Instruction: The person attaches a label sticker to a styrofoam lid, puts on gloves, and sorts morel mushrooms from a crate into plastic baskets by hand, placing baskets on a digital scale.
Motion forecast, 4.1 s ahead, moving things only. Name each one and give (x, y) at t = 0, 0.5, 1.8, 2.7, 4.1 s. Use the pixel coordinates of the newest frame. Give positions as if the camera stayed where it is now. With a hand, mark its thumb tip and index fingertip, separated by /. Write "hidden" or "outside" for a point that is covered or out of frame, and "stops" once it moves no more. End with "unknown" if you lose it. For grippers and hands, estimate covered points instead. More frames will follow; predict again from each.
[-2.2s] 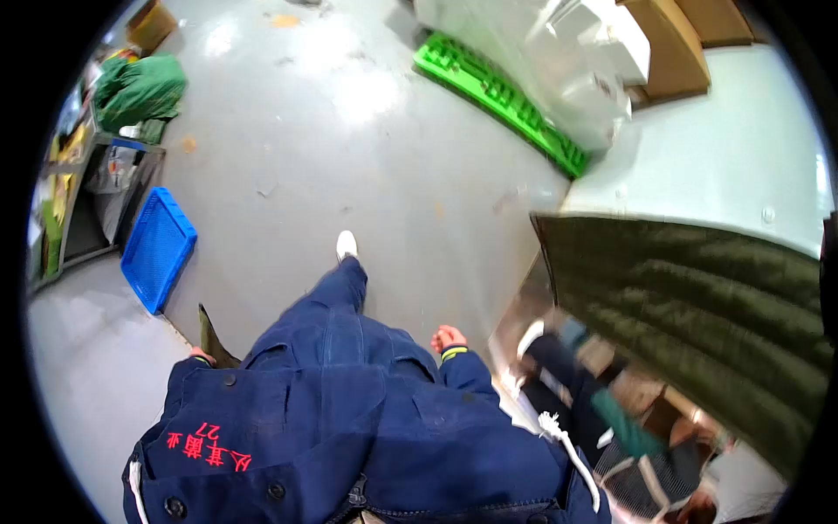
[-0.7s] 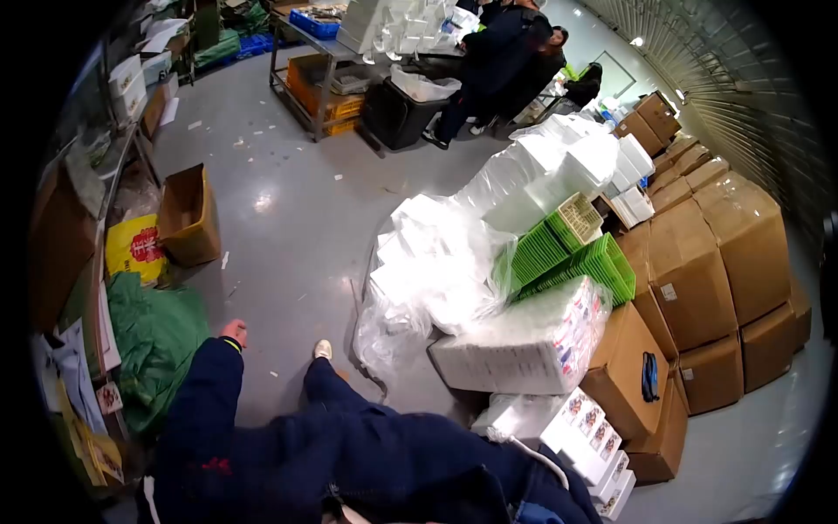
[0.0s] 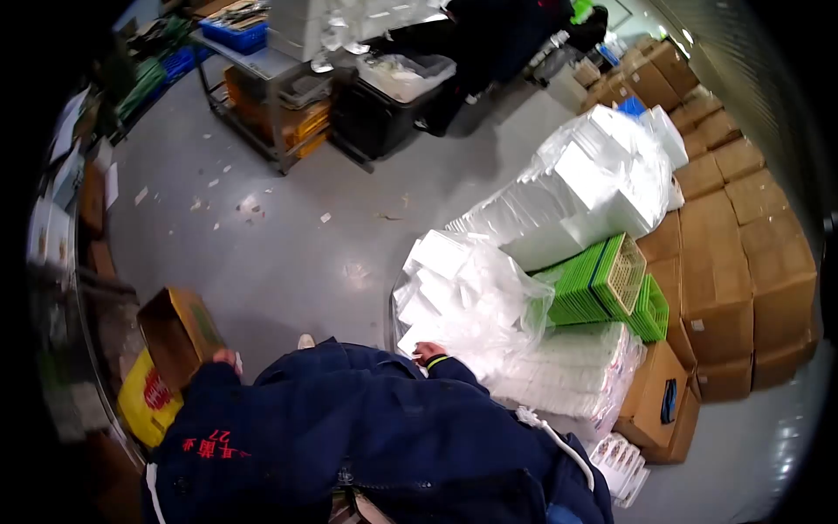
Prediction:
left hand: (234, 353)/(236, 359) (312, 196)/(312, 196) (517, 96)/(516, 98) (557, 73)/(556, 73) (588, 71)/(587, 72)
right hand: (421, 344)/(418, 342) (542, 63)/(533, 50) (590, 49)/(593, 52) (603, 76)/(601, 77) (600, 56)/(600, 56)

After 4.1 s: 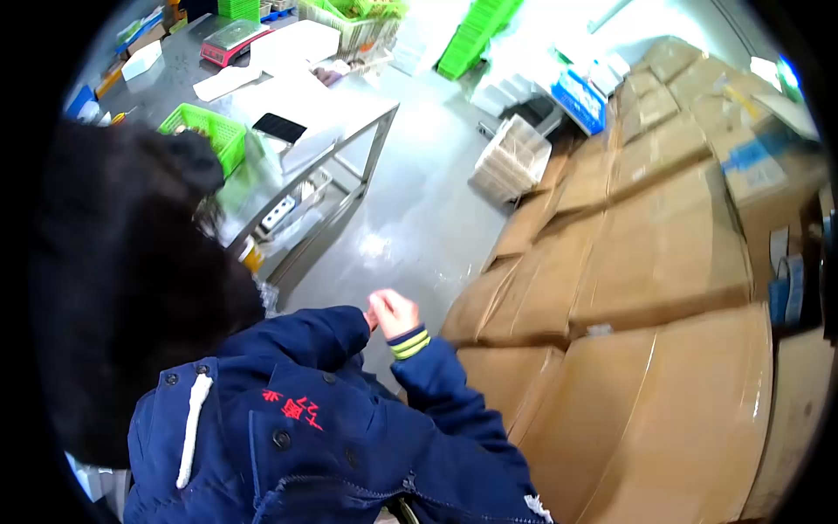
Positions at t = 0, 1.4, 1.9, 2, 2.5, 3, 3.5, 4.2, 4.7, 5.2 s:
left hand: (369, 333)/(371, 330) (456, 32)/(456, 33) (428, 8)/(428, 10) (415, 4)/(415, 6) outside outside outside (399, 0)/(399, 5) outside/(402, 1) outside
right hand: (378, 301)/(375, 302) (477, 57)/(483, 56) (452, 13)/(450, 12) (432, 3)/(431, 3) outside outside outside outside outside outside

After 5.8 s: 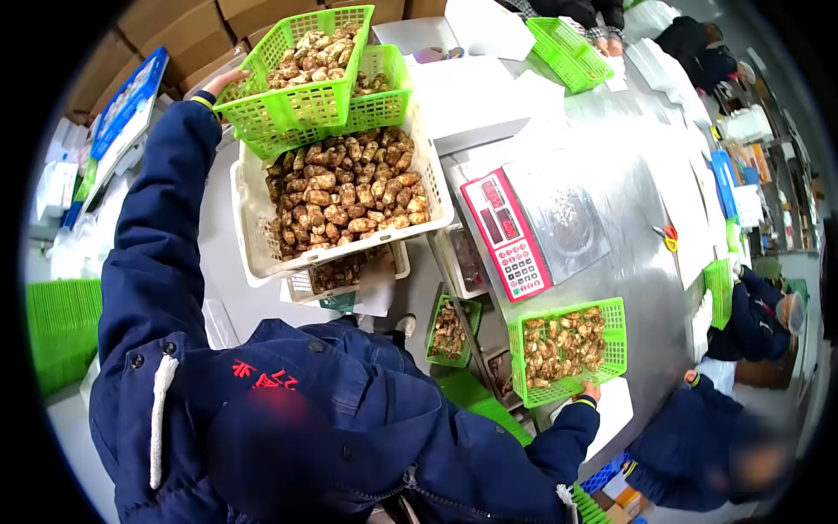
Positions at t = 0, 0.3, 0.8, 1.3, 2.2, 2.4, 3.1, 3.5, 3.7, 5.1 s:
green plastic basket of mushrooms: (304, 76) (312, 67) (340, 51) (511, 158) (607, 341) (605, 339) (607, 346) (599, 330) stops
left hand: (246, 71)/(251, 79) (245, 81)/(251, 78) (276, 104)/(280, 76) (413, 167)/(425, 122) (385, 131)/(392, 117) (351, 138)/(360, 123) (203, 48)/outside (134, 405)/(83, 436) (122, 360)/(83, 370) (166, 144)/(149, 116)
right hand: (584, 381)/(590, 375) (597, 368)/(613, 363) (405, 192)/(428, 172) (497, 246)/(502, 238) (620, 403)/(616, 402) (620, 402)/(620, 400) (633, 398)/(653, 397) (607, 273)/(613, 263) (522, 231)/(522, 219) (485, 288)/(485, 285)

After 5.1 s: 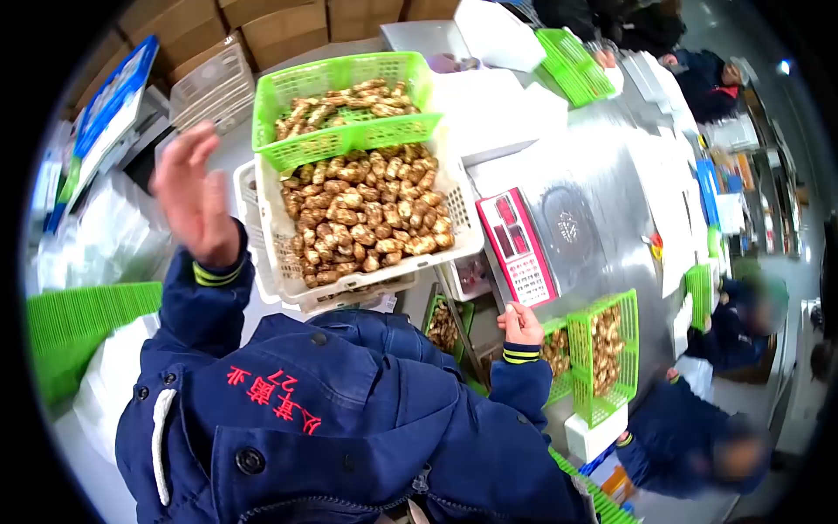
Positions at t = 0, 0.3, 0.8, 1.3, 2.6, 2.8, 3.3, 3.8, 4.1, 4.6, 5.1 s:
green plastic basket of long mushrooms: (346, 110) (348, 106) (349, 111) (354, 113) (320, 96) stops
roll of label stickers: hidden hidden hidden hidden hidden (125, 101) (125, 101) (125, 101) (124, 101) (118, 107) (105, 114)
left hand: (209, 174)/(182, 134) (258, 138)/(246, 131) (261, 147)/(257, 131) (250, 148)/(246, 142) (165, 317)/(164, 309) (134, 349)/(135, 343) (131, 294)/(133, 290) (110, 209)/(113, 206) (104, 183)/(106, 180) (97, 128)/(98, 122) (104, 113)/(105, 107)
right hand: (509, 307)/(508, 303) (462, 195)/(454, 199) (403, 186)/(400, 180) (458, 165)/(465, 145) (238, 173)/(231, 153) (110, 248)/(107, 240) (114, 223)/(116, 224) (121, 126)/(123, 125) (121, 111)/(122, 104) (115, 104)/(117, 104) (102, 108)/(103, 105)

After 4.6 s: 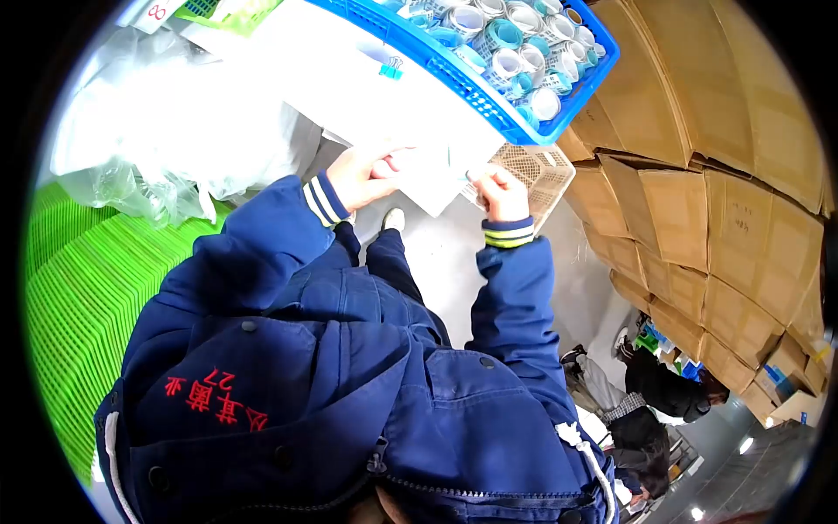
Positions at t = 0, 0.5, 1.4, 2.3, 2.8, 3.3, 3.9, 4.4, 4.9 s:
roll of label stickers: (463, 160) (443, 202) (443, 182) (509, 153) (509, 153) (509, 153) hidden hidden hidden
small white printed label sticker: hidden hidden (528, 204) (473, 219) (221, 282) (211, 185) (254, 433) (356, 495) (301, 517)
left hand: (395, 185)/(411, 150) (446, 194)/(464, 175) (446, 158)/(459, 150) (470, 233)/(462, 225) (226, 297)/(224, 293) (175, 296)/(180, 289) (281, 457)/(279, 450) (359, 500)/(361, 491) (323, 520)/(323, 516)
right hand: (473, 174)/(471, 174) (463, 210)/(470, 183) (537, 212)/(538, 202) (483, 222)/(477, 210) (238, 284)/(234, 276) (226, 208)/(224, 193) (248, 430)/(251, 427) (348, 493)/(349, 490) (298, 516)/(299, 513)

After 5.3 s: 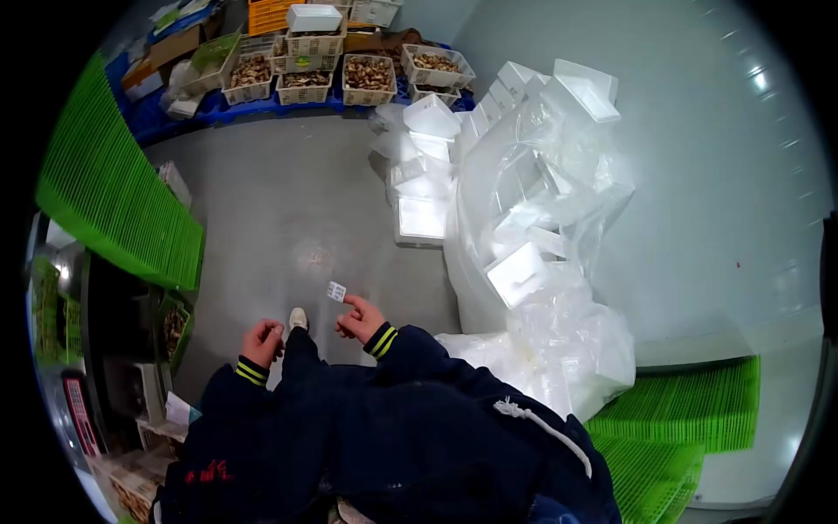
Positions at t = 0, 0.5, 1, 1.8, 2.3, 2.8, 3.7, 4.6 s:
small white printed label sticker: (337, 291) (486, 216) (557, 265) (639, 161) (615, 116) (635, 159) (619, 214) (558, 297)
white styrofoam box: (585, 89) (585, 89) (585, 89) (539, 67) (503, 66) (605, 89) (617, 117) hidden
left hand: (278, 326)/(281, 329) (391, 187)/(388, 191) (528, 119)/(537, 99) (488, 66)/(492, 65) (451, 75)/(453, 73) (556, 75)/(565, 77) (580, 83)/(587, 81) (515, 206)/(519, 215)
right hand: (341, 316)/(341, 296) (465, 223)/(479, 226) (542, 259)/(550, 267) (622, 157)/(634, 165) (597, 120)/(611, 119) (617, 155)/(630, 162) (608, 207)/(614, 218) (549, 278)/(549, 299)

